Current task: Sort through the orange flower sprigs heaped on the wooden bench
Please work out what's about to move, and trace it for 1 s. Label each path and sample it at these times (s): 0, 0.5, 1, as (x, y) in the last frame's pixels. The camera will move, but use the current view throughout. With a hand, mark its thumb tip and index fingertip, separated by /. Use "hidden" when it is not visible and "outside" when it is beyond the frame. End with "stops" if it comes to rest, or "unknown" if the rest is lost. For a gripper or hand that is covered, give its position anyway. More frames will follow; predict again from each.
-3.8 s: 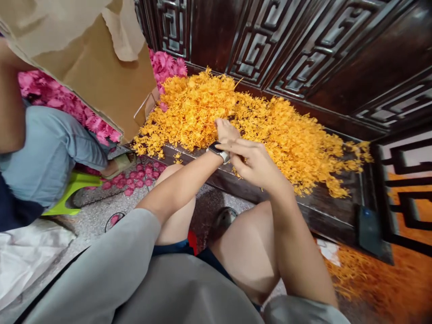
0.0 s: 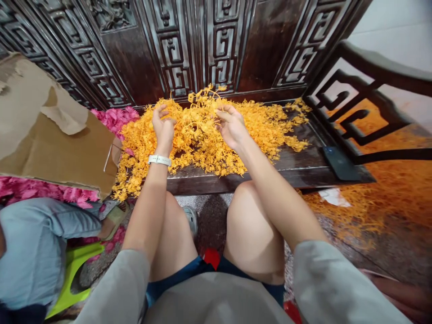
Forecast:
bunch of orange flower sprigs: (198, 115) (202, 128) (196, 123)
right hand: (214, 106)/(218, 111) (204, 134)/(201, 126) (193, 117)/(196, 125)

